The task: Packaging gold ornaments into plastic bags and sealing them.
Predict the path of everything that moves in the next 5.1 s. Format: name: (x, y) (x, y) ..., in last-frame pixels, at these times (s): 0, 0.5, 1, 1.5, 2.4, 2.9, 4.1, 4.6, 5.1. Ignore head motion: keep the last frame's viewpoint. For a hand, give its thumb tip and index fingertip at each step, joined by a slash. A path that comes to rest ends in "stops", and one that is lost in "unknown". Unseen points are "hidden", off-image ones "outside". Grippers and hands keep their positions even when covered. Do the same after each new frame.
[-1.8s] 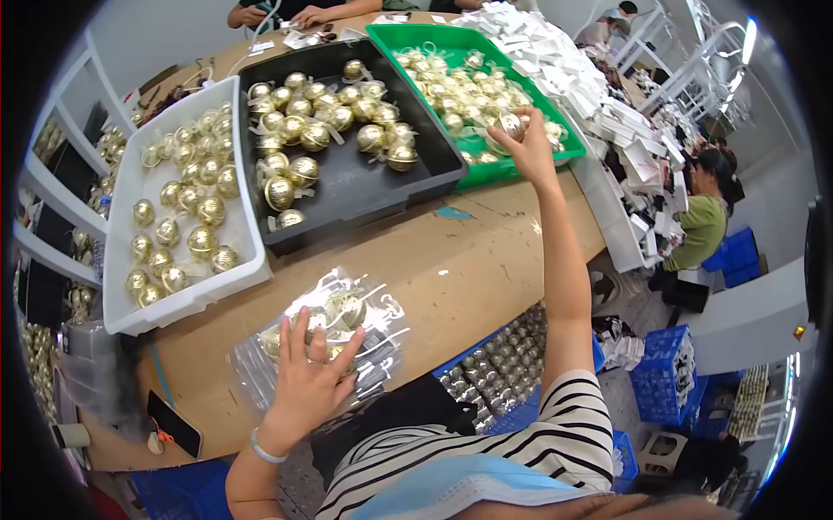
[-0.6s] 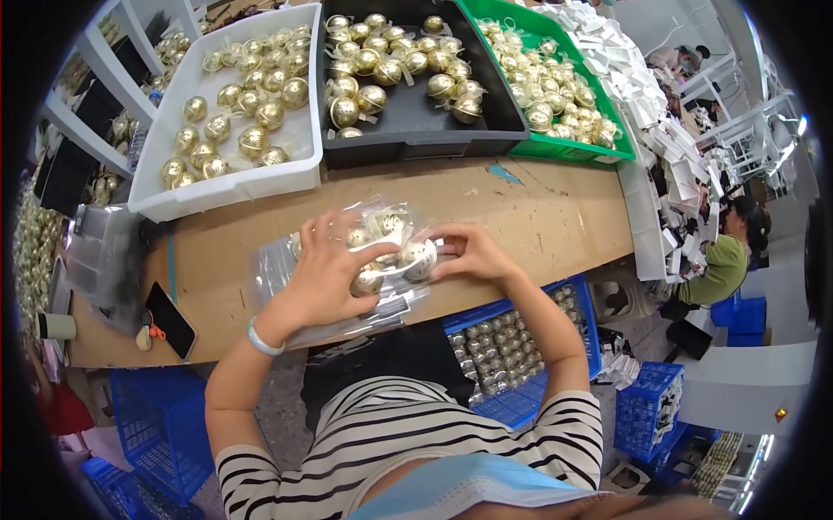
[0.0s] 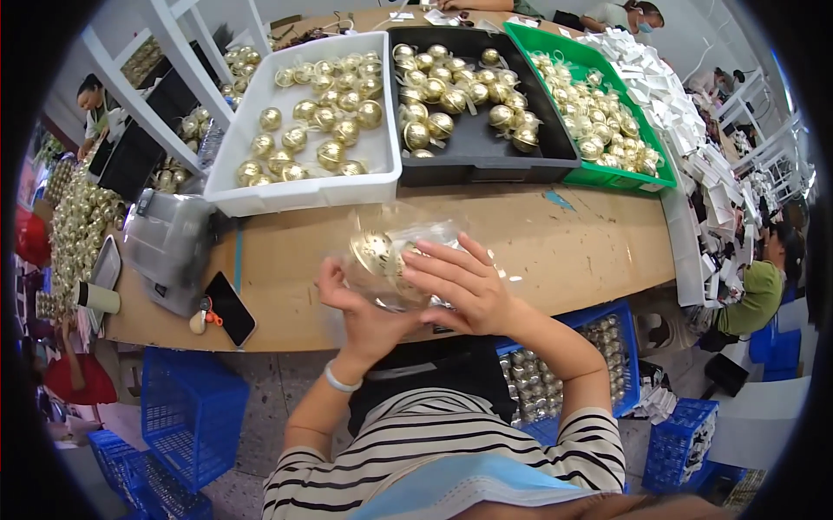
clear plastic ornament bag: (391, 260) (403, 280) (407, 276) (408, 279) (414, 298) (442, 301) (463, 289) (528, 271) (665, 249)
gold ball ornament: (458, 276) (430, 282) (433, 278) (432, 282) (460, 289) (480, 294) (485, 290) hidden hidden
left hand: (435, 303)/(343, 258) (416, 324)/(377, 278) (422, 305)/(381, 268) (414, 309)/(375, 270) (381, 297)/(357, 281) (398, 312)/(378, 305) (408, 275)/(406, 248) (478, 282)/(455, 215) (405, 343)/(405, 332)
right hand: (417, 314)/(407, 273) (417, 239)/(402, 200) (423, 229)/(448, 218) (447, 275)/(426, 254) (429, 320)/(422, 276) (459, 305)/(457, 283) (468, 279)/(457, 232) (574, 263)/(580, 234) (676, 272)/(680, 292)

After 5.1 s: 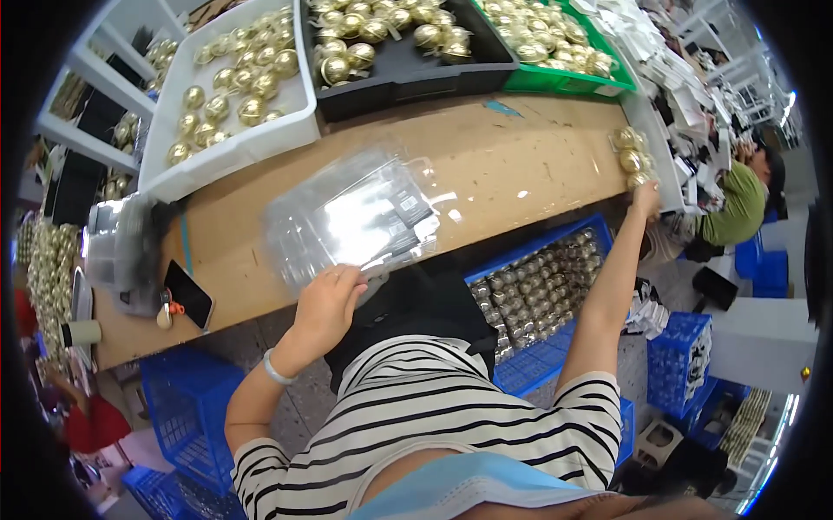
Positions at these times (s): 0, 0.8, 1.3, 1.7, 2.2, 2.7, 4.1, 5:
clear plastic ornament bag: (358, 214) (350, 215) (342, 224) (350, 217) (350, 224) (351, 213) (340, 216) (370, 231)
left hand: (360, 289)/(356, 277) (276, 212)/(277, 212) (268, 225)/(260, 219) (367, 268)/(355, 219) (363, 239)/(348, 185) (359, 230)/(329, 183) (283, 288)/(268, 263) (297, 244)/(305, 242)
right hand: (648, 180)/(655, 201) (429, 177)/(452, 151) (414, 235)/(379, 207) (394, 272)/(394, 272) (402, 240)/(423, 248) (387, 222)/(408, 181) (358, 249)/(351, 116) (379, 249)/(383, 251)

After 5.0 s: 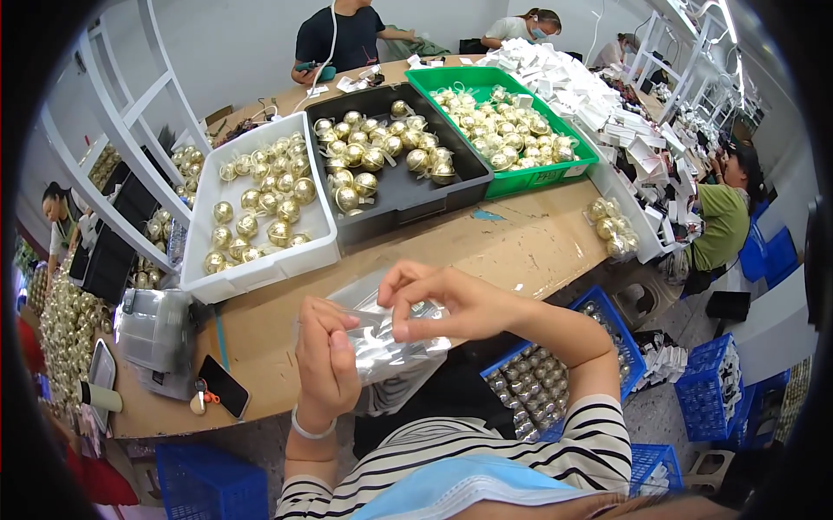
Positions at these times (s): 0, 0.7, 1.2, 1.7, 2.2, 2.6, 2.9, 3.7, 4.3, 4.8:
clear plastic ornament bag: (391, 331) (353, 325) (341, 306) (378, 334) (367, 328) (396, 328) (395, 332) (395, 332) (375, 326) (364, 320)
gold ball ornament: (279, 233) (279, 233) (279, 233) (279, 233) (279, 233) (287, 231) (308, 199) (476, 269) (347, 309) (342, 299)
left hand: (340, 332)/(345, 332) (417, 393)/(383, 403) (410, 347)/(367, 377) (422, 393)/(356, 407) (336, 347)/(310, 341) (351, 351)/(318, 338) (388, 384)/(387, 338) (390, 359)/(371, 315) (388, 364)/(380, 316) (386, 363)/(384, 316)
right hand: (401, 332)/(404, 334) (412, 359)/(413, 340) (409, 328)/(414, 327) (405, 368)/(368, 335) (334, 325)/(292, 310) (295, 234)/(274, 227) (311, 192)/(301, 175) (479, 295)/(473, 259) (375, 330)/(364, 303) (318, 237)/(298, 224)

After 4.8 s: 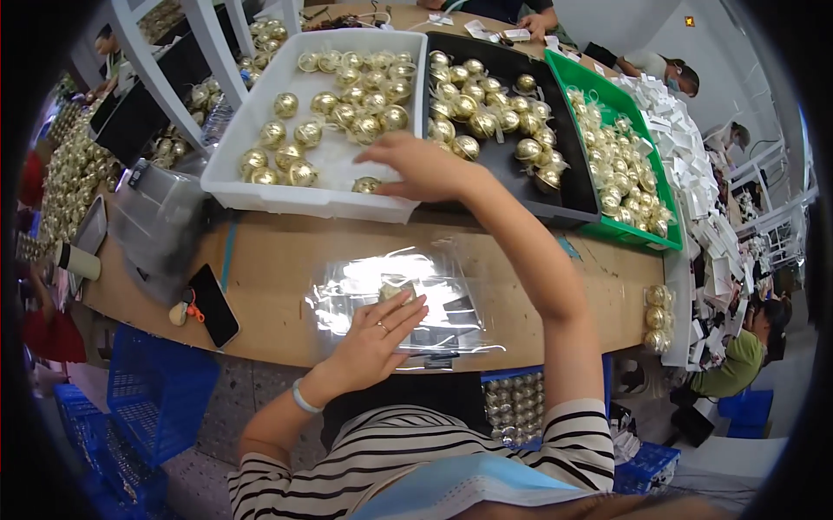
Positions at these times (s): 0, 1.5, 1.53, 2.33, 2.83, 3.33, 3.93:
clear plastic ornament bag: (401, 302) (417, 301) (416, 300) (418, 299) (418, 299) (412, 300) (421, 298)
gold ball ornament: (367, 186) (420, 326) (415, 326) hidden hidden (399, 323) hidden
gold ball ornament: (547, 179) (547, 179) (547, 179) (545, 169) (549, 260) (434, 285) (438, 281)
left hand: (402, 353)/(427, 311) (398, 352)/(418, 304) (398, 352)/(418, 304) (407, 350)/(429, 311) (406, 348)/(428, 303) (406, 346)/(440, 317) (407, 349)/(444, 318)
right hand: (391, 187)/(373, 162) (433, 350)/(424, 311) (429, 349)/(419, 310) (521, 175)/(540, 166) (530, 281)/(556, 245) (432, 309)/(433, 274) (529, 164)/(507, 145)

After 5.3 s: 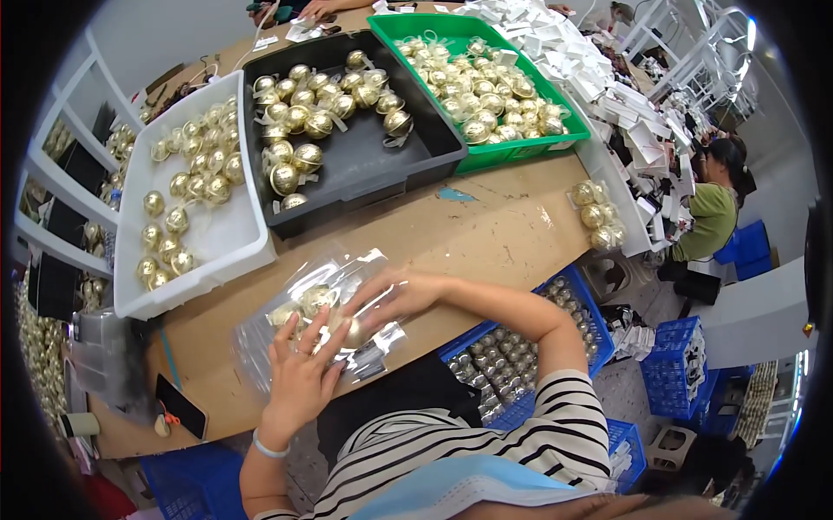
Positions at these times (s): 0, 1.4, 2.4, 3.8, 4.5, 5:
clear plastic ornament bag: (328, 318) (326, 313) (326, 313) (331, 310) (307, 346) (317, 351)
gold ball ornament: (476, 131) (434, 253) (347, 290) (332, 277) hidden hidden
gold ball ornament: hidden hidden (528, 115) (362, 307) (328, 343) (341, 349)
left hand: (337, 367)/(345, 325) (358, 349)/(351, 316) (353, 358)/(358, 314) (357, 343)/(303, 300) (324, 383)/(283, 362) (333, 369)/(295, 359)
right hand: (370, 331)/(341, 314) (421, 272)/(435, 228) (537, 111)/(534, 95) (392, 298)/(364, 283) (314, 352)/(284, 316) (313, 305)/(330, 286)

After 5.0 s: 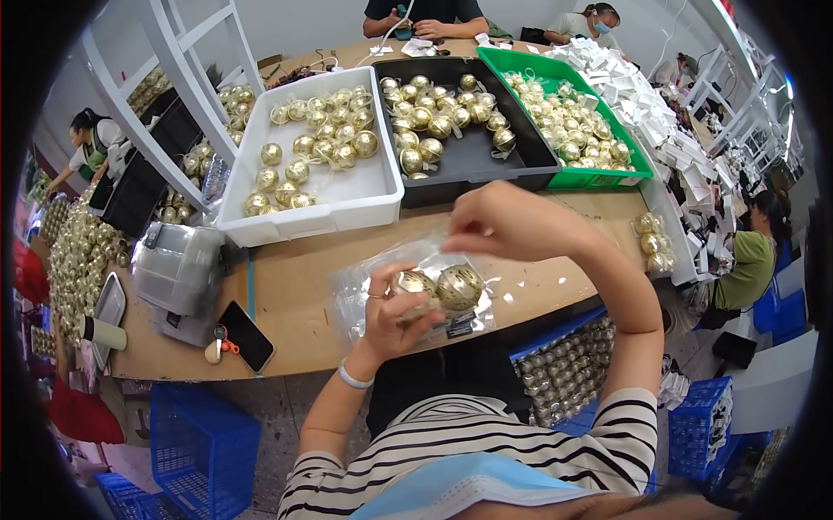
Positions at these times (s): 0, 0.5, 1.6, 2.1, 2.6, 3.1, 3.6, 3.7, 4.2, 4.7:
clear plastic ornament bag: (436, 286) (431, 287) (446, 296) (463, 281) (495, 251) (575, 300) (662, 221) (660, 224) stops
clear plastic bag with black label: hidden hidden hidden hidden hidden hidden (437, 291) (437, 291) (431, 266) (413, 282)
left hand: (437, 312)/(414, 290) (426, 318)/(399, 292) (398, 304)/(380, 284) (403, 303)/(388, 303) (445, 305)/(431, 313) (467, 296)/(468, 287) (467, 270)/(453, 213) (412, 280)/(393, 229) (396, 264)/(385, 247) (395, 293)/(406, 276)
right hand: (452, 239)/(464, 231) (467, 291)/(435, 263) (452, 314)/(446, 285) (455, 292)/(457, 279) (471, 273)/(480, 247) (499, 305)/(492, 262) (680, 241)/(670, 231) (685, 241)/(674, 237) (475, 268)/(497, 231) (471, 292)/(456, 286)

